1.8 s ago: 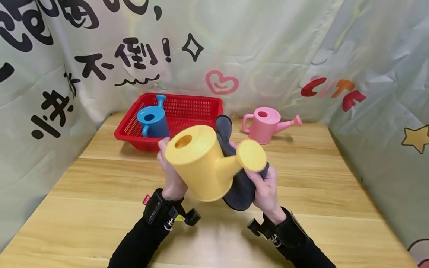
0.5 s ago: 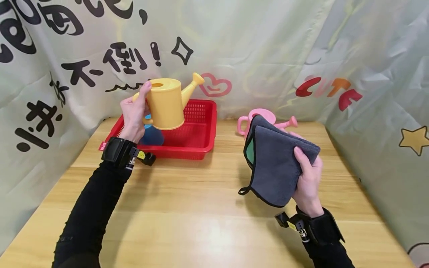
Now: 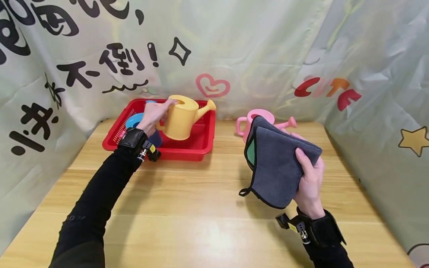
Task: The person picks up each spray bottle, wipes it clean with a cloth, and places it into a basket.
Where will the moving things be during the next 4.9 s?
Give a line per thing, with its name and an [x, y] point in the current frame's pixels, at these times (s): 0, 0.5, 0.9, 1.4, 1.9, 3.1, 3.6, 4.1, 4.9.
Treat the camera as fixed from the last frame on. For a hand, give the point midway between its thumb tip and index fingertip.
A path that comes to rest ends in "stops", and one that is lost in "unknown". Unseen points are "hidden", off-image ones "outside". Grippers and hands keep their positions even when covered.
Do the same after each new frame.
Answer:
yellow watering can: [180, 118] [185, 121] [182, 114] [175, 124] [172, 129] [169, 127] stops
pink watering can: [259, 120] [259, 120] [259, 120] [259, 120] [259, 120] [259, 120] [262, 124] [265, 134] [247, 131]
dark gray cloth: [278, 162] [278, 162] [280, 162] [281, 161] [290, 159] [295, 154] hidden hidden [270, 137]
left hand: [173, 106] [179, 122] [172, 108] [172, 107] [174, 113] [245, 125] [252, 128] [267, 139] [259, 154]
right hand: [299, 140] [299, 140] [302, 139] [303, 139] [314, 137] [325, 134] unknown

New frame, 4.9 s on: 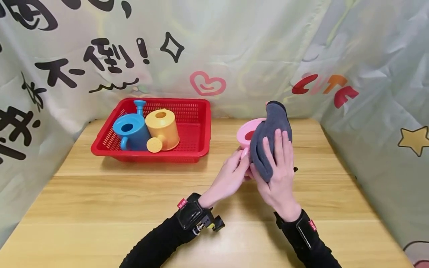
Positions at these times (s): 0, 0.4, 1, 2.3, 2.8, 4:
pink watering can: [251, 139] [234, 142] [215, 130] [215, 131] [206, 130] [210, 137]
dark gray cloth: [270, 140] [258, 141] [248, 132] [245, 133] [244, 133] [252, 137]
left hand: [258, 156] [248, 161] [235, 149] [232, 152] [230, 146] [225, 148]
right hand: [263, 151] [260, 145] [240, 145] [246, 142] [234, 153] [254, 137]

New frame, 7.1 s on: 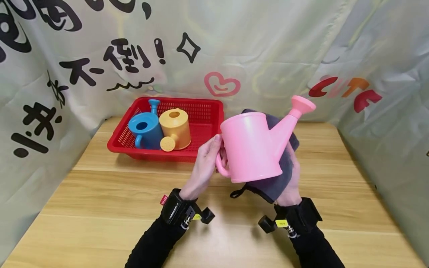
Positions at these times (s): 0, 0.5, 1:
pink watering can: [250, 147] [255, 156] [243, 147]

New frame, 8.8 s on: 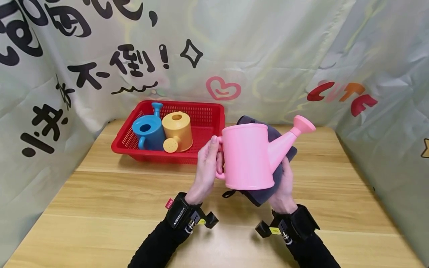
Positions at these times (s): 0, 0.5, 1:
pink watering can: [247, 156] [247, 156] [240, 149]
left hand: [225, 142] [225, 140] [217, 136]

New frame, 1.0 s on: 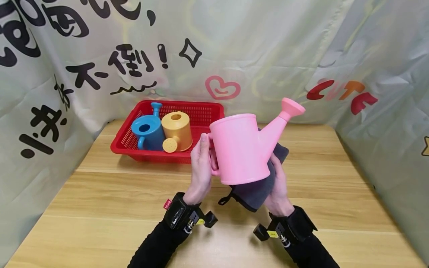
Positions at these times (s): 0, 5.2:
pink watering can: [239, 149] [197, 135]

